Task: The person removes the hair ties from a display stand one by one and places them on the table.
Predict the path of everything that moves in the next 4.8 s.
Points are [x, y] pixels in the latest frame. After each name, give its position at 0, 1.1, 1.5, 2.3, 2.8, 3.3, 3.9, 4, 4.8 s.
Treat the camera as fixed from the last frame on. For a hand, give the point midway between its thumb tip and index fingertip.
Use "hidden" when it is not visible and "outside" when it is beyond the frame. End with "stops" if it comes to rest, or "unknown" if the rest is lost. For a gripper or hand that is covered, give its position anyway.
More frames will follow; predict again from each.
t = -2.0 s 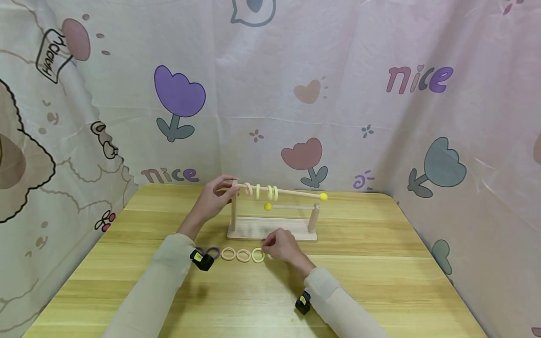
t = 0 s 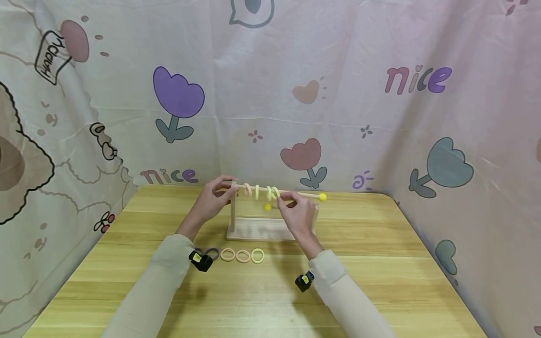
pale yellow hair tie: [276, 193] [302, 195] [312, 195] [324, 196] [333, 198] [338, 203] [327, 210] [323, 211] [295, 233]
right hand: [274, 198] [300, 199] [312, 199] [326, 199] [335, 200] [341, 204] [330, 211] [327, 212] [296, 233]

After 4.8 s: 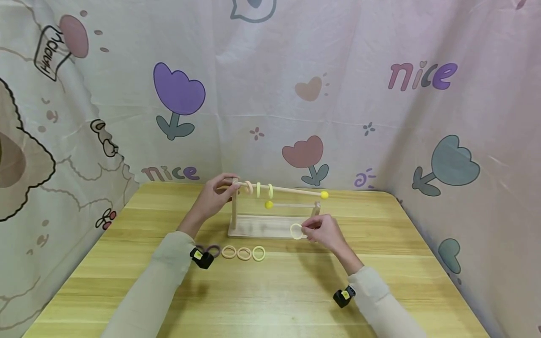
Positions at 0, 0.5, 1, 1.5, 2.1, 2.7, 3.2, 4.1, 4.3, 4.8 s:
pale yellow hair tie: [297, 231] [283, 244] [275, 250] [273, 251] stops
right hand: [298, 231] [282, 243] [274, 248] [272, 250] [272, 252] [273, 220] [271, 200] [267, 195] [269, 195] [279, 195]

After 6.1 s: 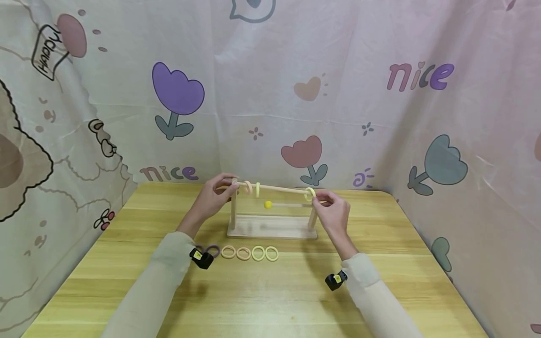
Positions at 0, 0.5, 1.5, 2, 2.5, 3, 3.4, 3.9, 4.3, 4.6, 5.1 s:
pale yellow hair tie: [309, 194] [319, 194] [326, 195] [336, 196] [331, 206] [318, 217] [307, 224] [297, 235] [290, 243] [287, 249] [285, 249]
right hand: [311, 197] [321, 197] [328, 196] [338, 199] [335, 208] [320, 218] [309, 226] [299, 235] [291, 243] [287, 249] [285, 250]

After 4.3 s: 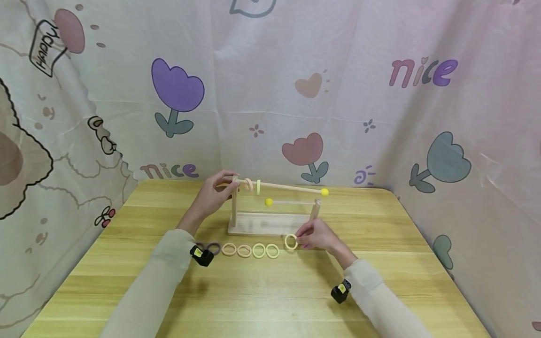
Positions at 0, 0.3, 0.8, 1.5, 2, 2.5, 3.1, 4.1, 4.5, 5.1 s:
pale yellow hair tie: [291, 241] [288, 247] [286, 247] [286, 249] stops
right hand: [292, 241] [288, 247] [286, 248] [286, 249] [287, 250] [287, 237] [276, 210] [258, 197] [254, 194] [253, 192]

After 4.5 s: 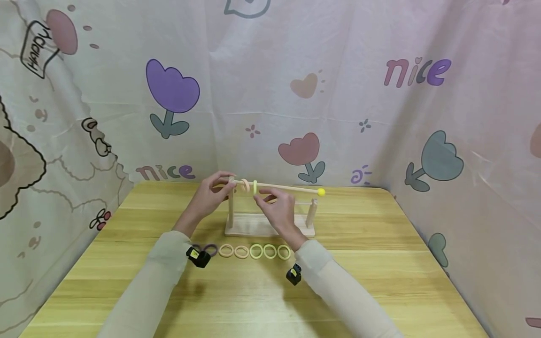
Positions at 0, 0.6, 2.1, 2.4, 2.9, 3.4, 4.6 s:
pale yellow hair tie: [254, 188] [256, 187] [281, 190] [288, 190] [300, 190] [308, 191] [321, 192]
right hand: [251, 195] [250, 192] [281, 192] [288, 193] [300, 194] [308, 194] [324, 194]

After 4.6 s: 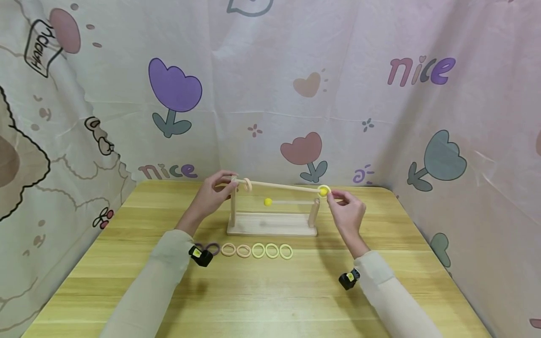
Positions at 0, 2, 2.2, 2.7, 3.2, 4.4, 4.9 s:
pale yellow hair tie: [324, 192] [319, 214] [315, 220] [309, 230] [304, 240] [300, 249] [300, 250]
right hand: [327, 193] [322, 215] [318, 219] [310, 230] [305, 238] [300, 248] [299, 249]

